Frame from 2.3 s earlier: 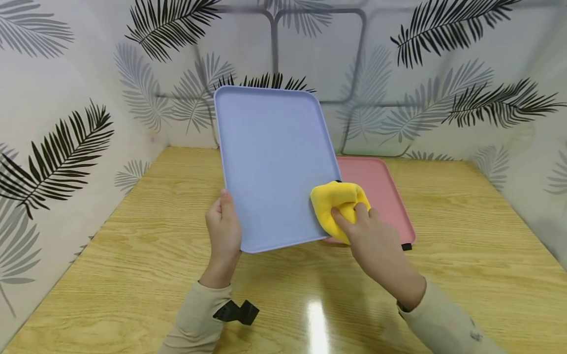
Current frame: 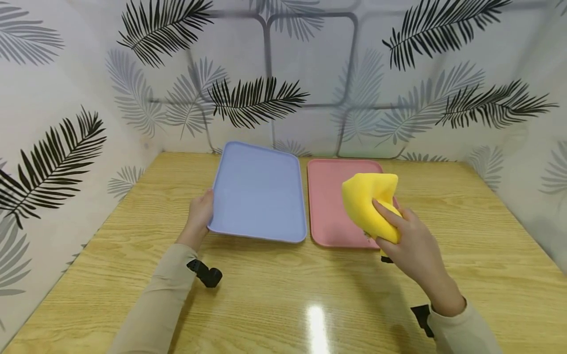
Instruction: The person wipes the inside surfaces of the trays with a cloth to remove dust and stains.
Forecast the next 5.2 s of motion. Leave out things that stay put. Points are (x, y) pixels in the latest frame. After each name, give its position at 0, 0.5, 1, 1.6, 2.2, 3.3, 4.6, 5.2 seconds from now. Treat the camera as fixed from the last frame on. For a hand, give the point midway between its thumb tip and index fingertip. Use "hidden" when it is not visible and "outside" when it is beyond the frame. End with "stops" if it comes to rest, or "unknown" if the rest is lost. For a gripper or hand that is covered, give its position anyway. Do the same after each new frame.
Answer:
yellow cloth: (370, 204) (370, 204) (368, 206) (366, 210) (366, 211) (362, 214) (366, 212) (370, 204)
left hand: (221, 193) (225, 194) (226, 196) (223, 206) (224, 203) (313, 212) unknown

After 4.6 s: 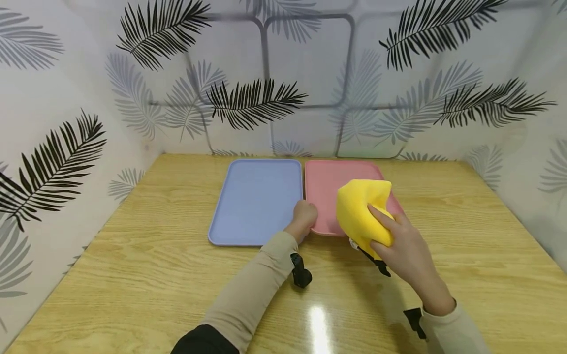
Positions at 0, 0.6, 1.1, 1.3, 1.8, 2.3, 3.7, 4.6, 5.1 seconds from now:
pink tray: hidden (345, 196) (331, 197) (332, 198) (346, 205) (353, 208) (349, 206) (338, 200) (338, 200)
yellow cloth: (364, 211) (368, 203) (362, 185) (357, 171) (338, 142) (332, 135) (349, 139) (382, 142) (380, 144)
right hand: (367, 221) (368, 213) (362, 195) (355, 184) (336, 159) (329, 154) (343, 159) (370, 159) (365, 161)

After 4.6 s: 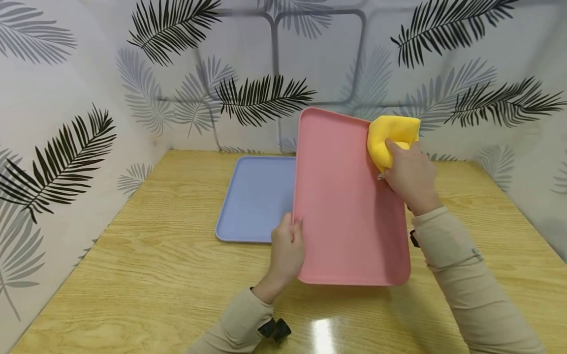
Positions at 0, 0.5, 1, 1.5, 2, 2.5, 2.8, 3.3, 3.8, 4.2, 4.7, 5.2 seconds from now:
pink tray: (350, 198) (350, 197) (353, 201) (362, 206) (362, 207) (353, 202) (349, 200) (344, 198) (348, 201) (355, 208) (354, 203) (346, 200)
yellow cloth: (392, 141) (390, 142) (374, 141) (339, 142) (335, 145) (357, 143) (375, 144) (385, 149) (370, 150) (346, 146) (329, 149) (344, 148)
right hand: (380, 158) (375, 159) (360, 158) (333, 160) (331, 165) (350, 163) (364, 163) (371, 167) (356, 167) (336, 163) (325, 167) (341, 164)

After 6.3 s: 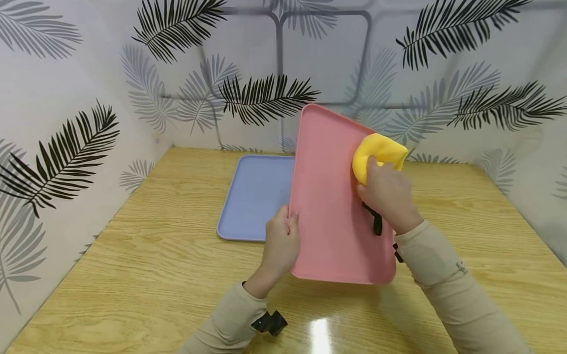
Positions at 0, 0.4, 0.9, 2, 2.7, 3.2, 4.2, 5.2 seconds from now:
pink tray: (343, 196) (347, 197) (357, 202) (344, 193) (340, 192) (347, 198) (347, 201) (335, 191)
yellow cloth: (378, 158) (364, 153) (335, 152) (368, 155) (380, 165) (352, 162) (326, 166) (377, 173)
right hand: (363, 172) (350, 169) (327, 168) (355, 170) (363, 176) (339, 174) (320, 180) (362, 185)

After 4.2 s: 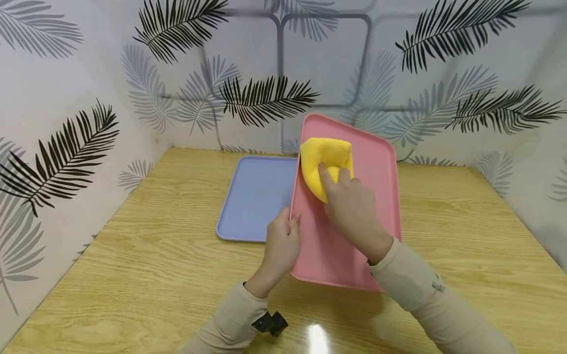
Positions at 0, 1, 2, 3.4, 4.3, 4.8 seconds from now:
pink tray: (347, 202) (335, 192) (342, 196) (336, 194) (328, 188) (331, 188)
yellow cloth: (326, 167) (377, 174) (344, 168) (336, 174) (371, 182) (352, 180)
left hand: (300, 216) (293, 211) (300, 214) (292, 210) (289, 206) (291, 205)
right hand: (321, 181) (362, 186) (330, 182) (332, 187) (355, 192) (337, 192)

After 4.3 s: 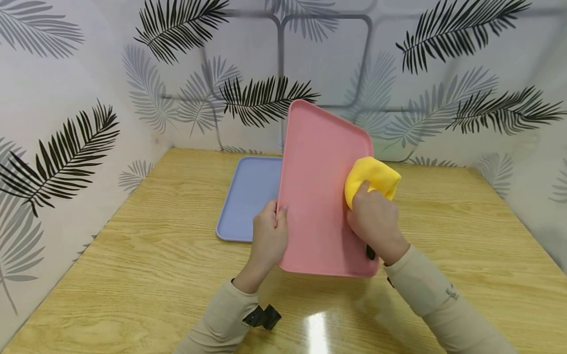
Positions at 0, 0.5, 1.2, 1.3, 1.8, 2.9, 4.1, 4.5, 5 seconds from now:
pink tray: (329, 189) (331, 189) (336, 188) (336, 187) (330, 182) (319, 176) (323, 178) (318, 175) (308, 167)
yellow cloth: (371, 183) (352, 180) (312, 182) (311, 182) (317, 186) (351, 190) (304, 199) (320, 196) (360, 195)
left hand: (289, 207) (291, 206) (289, 205) (289, 204) (285, 199) (278, 201) (279, 196) (274, 195) (268, 192)
right hand: (356, 193) (338, 193) (305, 193) (306, 193) (317, 200) (336, 203) (310, 208) (330, 204) (352, 205)

